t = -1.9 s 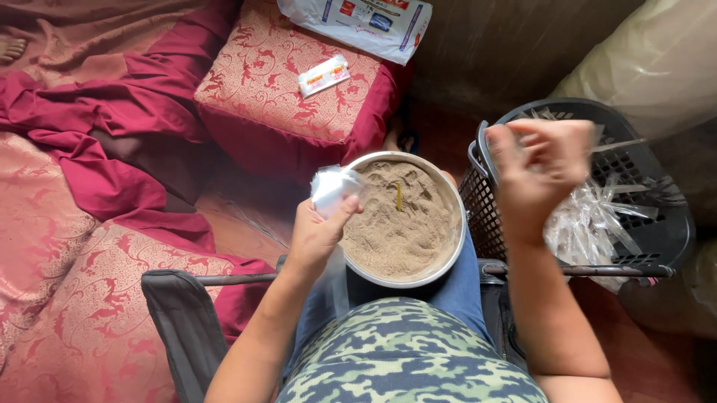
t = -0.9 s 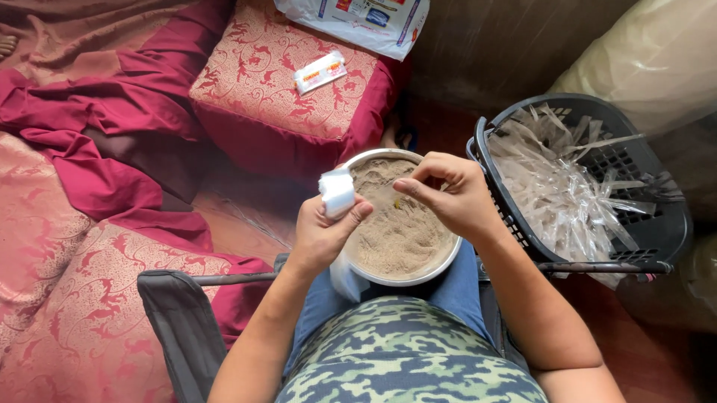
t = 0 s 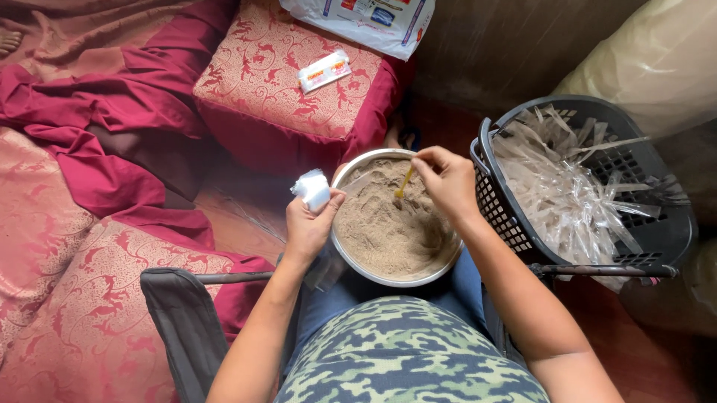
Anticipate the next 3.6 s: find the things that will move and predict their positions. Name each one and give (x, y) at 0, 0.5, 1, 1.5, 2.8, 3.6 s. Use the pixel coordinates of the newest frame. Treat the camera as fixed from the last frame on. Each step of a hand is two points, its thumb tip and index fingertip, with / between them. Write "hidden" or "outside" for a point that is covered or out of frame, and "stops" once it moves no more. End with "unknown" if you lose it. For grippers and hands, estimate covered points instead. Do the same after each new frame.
bundle of clear plastic sleeves: (314, 191) (313, 192) (319, 187) (332, 188) (315, 184) (335, 183)
small yellow spoon: (404, 182) (397, 170) (391, 155) hidden hidden hidden
narrow clear plastic sleeve: (356, 182) (360, 188) (356, 176) (362, 178) (365, 187) (369, 211)
left hand: (345, 195)/(345, 193) (349, 199)/(344, 196) (348, 192)/(339, 187) (374, 194)/(365, 190) (352, 182)/(355, 192) (366, 201)/(363, 196)
right hand: (413, 162)/(411, 159) (410, 150)/(408, 145) (413, 149)/(409, 147) (360, 179)/(363, 179) (377, 182)/(374, 182) (372, 188)/(370, 177)

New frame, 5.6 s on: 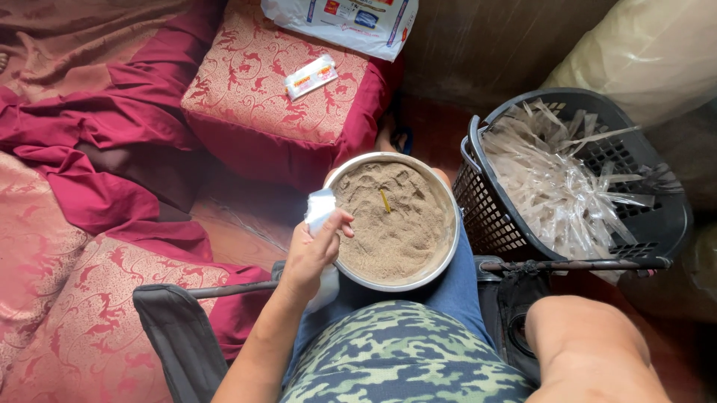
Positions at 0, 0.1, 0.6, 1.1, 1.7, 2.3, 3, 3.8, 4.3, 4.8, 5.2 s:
bundle of clear plastic sleeves: (320, 212) (319, 212) (319, 206) (310, 198) (314, 209) (299, 203) (304, 202) (315, 203) (307, 204) stops
small yellow spoon: (385, 201) (385, 201) (385, 201) (385, 201) (386, 193) (386, 185) (388, 160) (382, 220) (382, 220) (382, 199) (389, 179)
narrow clear plastic sleeve: hidden hidden hidden (344, 277) (362, 205) (344, 193) (349, 195) (357, 199) (358, 191) (345, 192) (345, 194)
left hand: (337, 211)/(351, 224) (322, 203)/(347, 218) (367, 215)/(357, 216) (339, 204)/(351, 215) (350, 211)/(352, 220) (331, 207)/(329, 206) (338, 208)/(335, 205) (348, 210)/(346, 207) (341, 209)/(339, 208) stops

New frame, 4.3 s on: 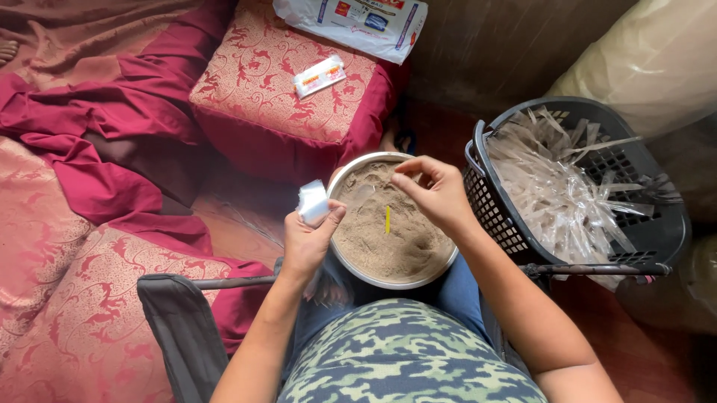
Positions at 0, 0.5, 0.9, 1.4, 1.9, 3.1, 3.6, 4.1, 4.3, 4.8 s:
bundle of clear plastic sleeves: (314, 203) (309, 203) (310, 202) (317, 200) (319, 199) (289, 182) (331, 200) (314, 187) (343, 204) (325, 193)
small yellow spoon: (388, 219) (388, 200) (396, 180) (377, 173) hidden (391, 208) stops
narrow clear plastic sleeve: (365, 191) (352, 193) (351, 194) (354, 191) (353, 184) (352, 195) (373, 221) (356, 204) (384, 190) (531, 141)
left hand: (347, 209)/(345, 207) (342, 208)/(338, 205) (342, 208)/(339, 206) (350, 208)/(346, 204) (354, 198)/(353, 202) (321, 174)/(332, 178) (373, 220)/(366, 209) (353, 200)/(351, 195) (376, 228)/(373, 228) (339, 201)/(348, 221)
right hand: (392, 182)/(394, 172) (393, 183)/(390, 176) (406, 167)/(405, 157) (392, 163)/(389, 159) (358, 190)/(360, 173) (346, 220)/(344, 225) (360, 201)/(355, 201) (354, 202)/(356, 185) (399, 154)/(396, 158) (544, 101)/(559, 109)

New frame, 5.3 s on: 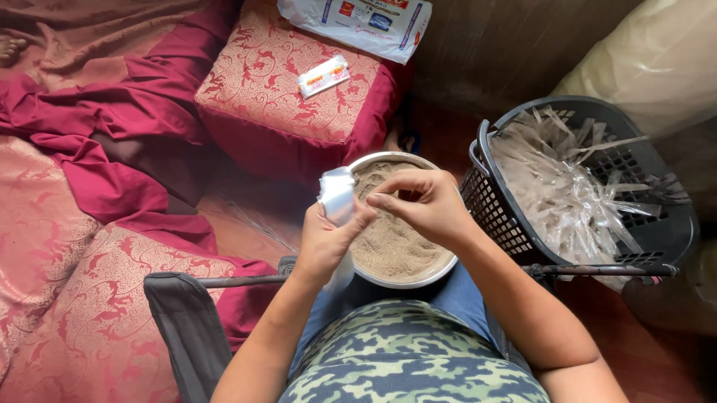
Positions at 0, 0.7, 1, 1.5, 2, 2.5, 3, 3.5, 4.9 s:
bundle of clear plastic sleeves: (337, 195) (330, 202) (322, 199) (305, 197) (309, 196) (316, 194) (332, 193) (333, 191) (306, 180)
small yellow spoon: (395, 207) (395, 207) (395, 207) (395, 187) (399, 168) (393, 169) (396, 206) stops
narrow clear plastic sleeve: hidden (377, 206) (371, 203) (347, 192) (352, 189) (347, 181) (364, 177) (357, 184) (343, 201)
left hand: (374, 206)/(369, 214) (366, 207)/(367, 220) (360, 206)/(356, 209) (337, 200)/(336, 198) (341, 199)/(339, 197) (350, 199)/(343, 194) (374, 200)/(362, 188) (381, 207)/(381, 199) (348, 189)/(343, 185)
right hand: (365, 203)/(366, 203) (394, 185)/(400, 205) (389, 196)/(385, 191) (403, 173)/(400, 167) (413, 153)/(411, 147) (406, 160)/(400, 155) (366, 172)/(368, 169) (357, 186)/(360, 194) (357, 224)/(355, 225)

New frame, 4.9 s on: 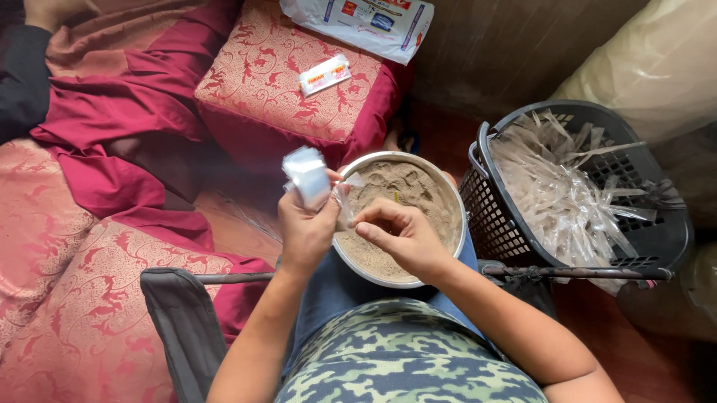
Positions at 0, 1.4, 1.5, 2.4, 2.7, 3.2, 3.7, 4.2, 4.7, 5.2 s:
bundle of clear plastic sleeves: (307, 178) (344, 199) (326, 191) (343, 199) (328, 198) (317, 196) (312, 196) (314, 193) (324, 191) (330, 188)
small yellow spoon: (397, 199) (397, 199) (397, 199) (397, 199) (397, 199) (402, 196) (386, 189) (388, 164) (391, 176) (394, 191)
narrow clear plastic sleeve: (346, 199) (638, 165) stops
narrow clear plastic sleeve: hidden hidden hidden (380, 200) (378, 204) (358, 193) (354, 196) (356, 186) stops
left hand: (349, 189)/(344, 184) (379, 205)/(376, 218) (344, 188)/(359, 217) (376, 203)/(376, 210) (363, 201)/(365, 217) (350, 203)/(345, 201) (346, 203)/(341, 200) (346, 198)/(342, 195) (359, 194)/(352, 194) (375, 209)/(370, 199)
right hand: (358, 224)/(355, 224) (372, 198)/(374, 196) (368, 215)/(374, 215) (389, 178)/(388, 187) (389, 184)/(390, 198) (407, 180)/(403, 175) (397, 170)/(396, 168) (403, 153)/(401, 152) (361, 187)/(364, 166) (355, 183)/(359, 187)

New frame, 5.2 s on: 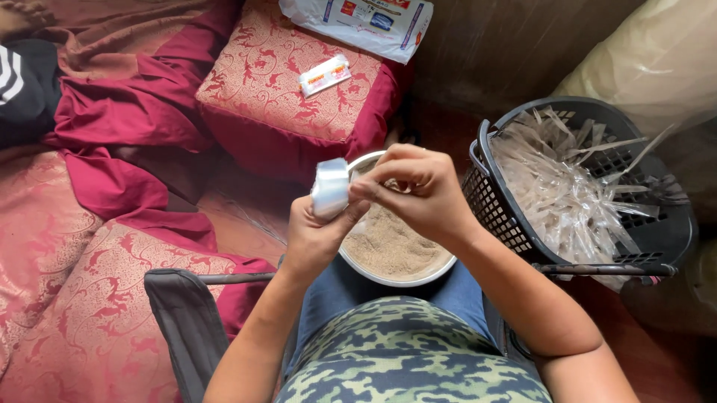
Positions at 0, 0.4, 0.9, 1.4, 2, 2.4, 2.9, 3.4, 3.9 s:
bundle of clear plastic sleeves: (330, 188) (334, 197) (326, 190) (304, 175) (325, 197) (321, 191) (313, 188) (325, 197) (310, 199)
small yellow spoon: (393, 189) (396, 203) stops
narrow clear plastic sleeve: (358, 182) (377, 182) (373, 198) (345, 190) (407, 180) (521, 138) hidden hidden hidden
narrow clear plastic sleeve: hidden hidden hidden hidden hidden hidden (352, 241) (373, 198) (358, 195)
left hand: (375, 209)/(370, 198) (370, 204)/(377, 209) (362, 200)/(362, 206) (346, 184)/(341, 180) (353, 214)/(354, 203) (352, 199)/(352, 212) (337, 180)/(359, 204) (361, 206)/(361, 210) (347, 207)/(341, 208)
right hand: (354, 183)/(358, 187) (398, 135)/(397, 154) (382, 168)/(374, 182) (350, 223)/(346, 215) (459, 132)/(458, 136) (500, 117)/(522, 120) (370, 248)/(371, 246) (386, 179)/(388, 193) (392, 192)/(386, 175)

